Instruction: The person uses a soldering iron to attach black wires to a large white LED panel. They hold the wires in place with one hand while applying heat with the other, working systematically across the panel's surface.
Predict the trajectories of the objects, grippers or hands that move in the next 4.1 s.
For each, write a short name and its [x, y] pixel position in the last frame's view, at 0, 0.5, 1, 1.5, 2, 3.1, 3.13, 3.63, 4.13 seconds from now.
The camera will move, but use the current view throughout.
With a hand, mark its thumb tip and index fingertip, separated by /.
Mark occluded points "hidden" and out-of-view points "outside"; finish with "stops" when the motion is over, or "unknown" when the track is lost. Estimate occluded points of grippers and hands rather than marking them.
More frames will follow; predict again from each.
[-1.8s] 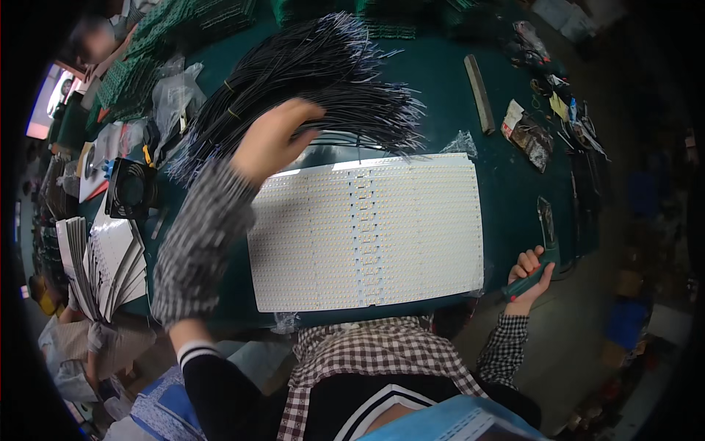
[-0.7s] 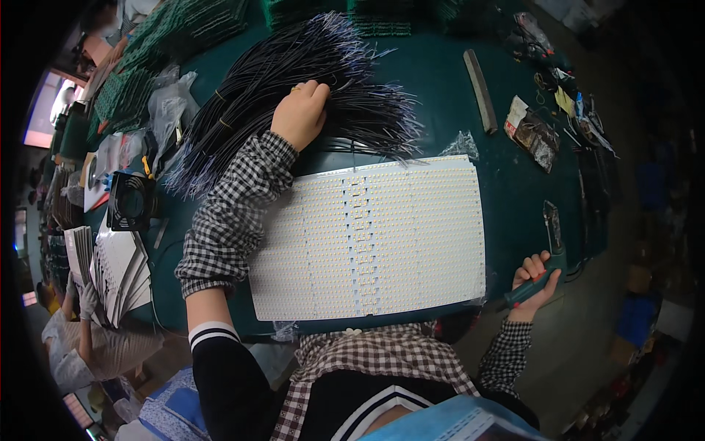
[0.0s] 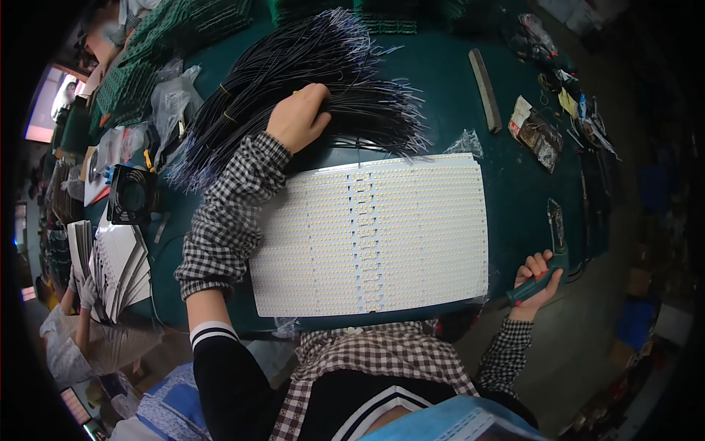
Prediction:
green soldering gun: [559, 255] [557, 251] [562, 251] [565, 249] [562, 250] [581, 243] [582, 239] [602, 211] [528, 205]
small bunch of black wires: [328, 101] [312, 88] [257, 187] [313, 225] [348, 247] [320, 254] stops
black wire: hidden hidden hidden hidden hidden [336, 206] [336, 205] [359, 208] [339, 189]
left hand: [326, 115]/[325, 95] [302, 101]/[311, 76] [221, 202]/[239, 169] [112, 119]/[113, 69] [341, 248]/[351, 228] [330, 210]/[328, 199] [334, 212]/[333, 199] [353, 208]/[349, 200] [348, 189]/[344, 184]
right hand: [561, 270]/[549, 254] [560, 269]/[548, 253] [563, 266]/[551, 249] [566, 266]/[554, 248] [563, 264]/[552, 246] [584, 263]/[560, 240] [584, 261]/[560, 238] [607, 237]/[579, 212] [538, 235]/[503, 213]

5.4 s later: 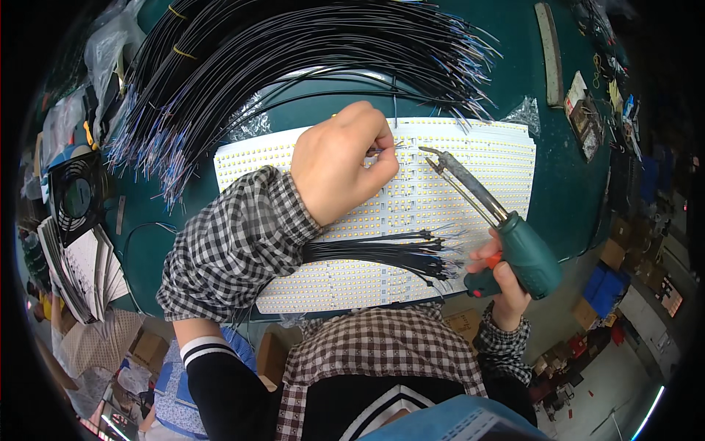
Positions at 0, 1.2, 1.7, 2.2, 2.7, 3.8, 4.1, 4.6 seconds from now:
green soldering gun: [513, 230] [500, 232] [509, 236] [519, 239] [510, 240] [502, 241] [502, 240] [499, 249]
black wire: [372, 152] [376, 159] [377, 163] [379, 161] [381, 162] [384, 168] [385, 168] [347, 173]
left hand: [382, 149]/[376, 142] [385, 154]/[379, 148] [387, 158]/[380, 152] [391, 157]/[386, 148] [394, 158]/[388, 152] [391, 162]/[386, 156] [392, 163]/[386, 157] [392, 178]/[380, 173]
right hand: [498, 265]/[490, 226] [470, 264]/[476, 250] [486, 272]/[485, 233] [499, 273]/[495, 232] [487, 277]/[486, 235] [480, 276]/[482, 236] [481, 275]/[483, 236] [481, 278]/[479, 265]

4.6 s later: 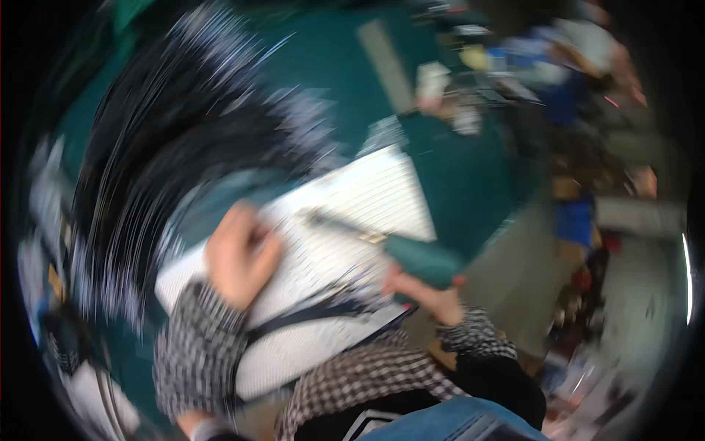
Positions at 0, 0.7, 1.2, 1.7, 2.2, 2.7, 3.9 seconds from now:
green soldering gun: [397, 247] [416, 241] [442, 233] [439, 233] [433, 235] [425, 238] [414, 249]
black wire: [225, 243] [197, 262] stops
black wire: hidden hidden [293, 287] [288, 255] [254, 249] [263, 240] [269, 244]
left hand: [269, 233]/[258, 233] [195, 275]/[188, 261] [285, 291]/[278, 287] [284, 260]/[278, 250] [266, 246]/[260, 241] [272, 235]/[264, 231] [277, 240]/[268, 237]
right hand: [390, 279]/[387, 269] [417, 269]/[403, 246] [441, 266]/[422, 239] [439, 267]/[418, 240] [433, 271]/[412, 242] [424, 275]/[405, 245] [409, 288]/[393, 256]

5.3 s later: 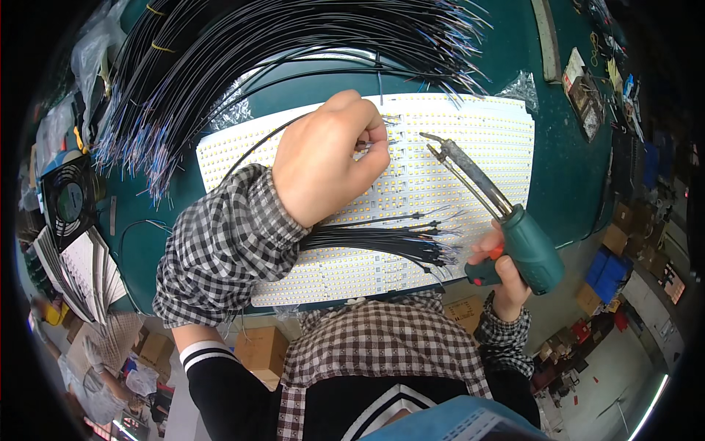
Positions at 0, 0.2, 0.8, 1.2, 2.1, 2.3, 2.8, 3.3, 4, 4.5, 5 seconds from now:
green soldering gun: [517, 223] [515, 222] [508, 222] [500, 219] [496, 219] [496, 220] [509, 220] [513, 220] [501, 220] stops
black wire: [362, 144] [362, 145] [363, 144] [364, 144] [365, 145] [364, 144] [361, 143] [375, 138] [376, 140] hidden hidden
right hand: [497, 261]/[491, 218] [497, 260]/[490, 218] [487, 261]/[483, 217] [476, 258]/[475, 221] [467, 256]/[473, 239] [471, 257]/[476, 225] [488, 257]/[485, 214] [493, 258]/[487, 215] [477, 258]/[476, 218] stops

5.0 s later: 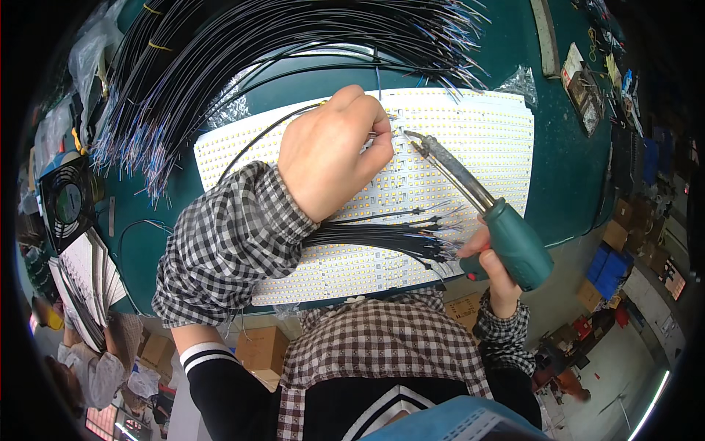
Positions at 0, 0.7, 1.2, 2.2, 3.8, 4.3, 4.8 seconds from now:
green soldering gun: [500, 215] [532, 219] [535, 226] [512, 221] [495, 220] [505, 221] [498, 221]
black wire: hidden [406, 214] [412, 197] [352, 152] [351, 150] [361, 149] [364, 148]
right hand: [477, 252]/[477, 212] [518, 254]/[507, 214] [519, 262]/[509, 219] [494, 259]/[489, 213] [474, 257]/[473, 218] [486, 256]/[483, 212] [477, 258]/[475, 219]

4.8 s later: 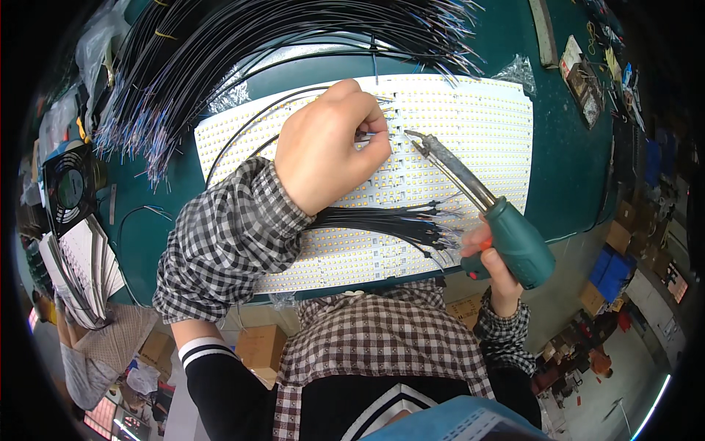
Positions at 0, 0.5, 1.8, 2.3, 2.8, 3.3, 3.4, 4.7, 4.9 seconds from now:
green soldering gun: [501, 214] [495, 214] [506, 216] [532, 215] [537, 219] [525, 218] [523, 220] [491, 225] [489, 225]
black wire: [362, 136] hidden [365, 136] [268, 169] stops
black wire: hidden hidden hidden [432, 197] [379, 149] [362, 153] stops
right hand: [479, 252]/[478, 213] [466, 251]/[475, 225] [482, 254]/[482, 211] [513, 250]/[506, 209] [519, 254]/[511, 212] [507, 256]/[500, 213] [506, 256]/[498, 213] [461, 263]/[476, 227] [460, 263]/[474, 227]

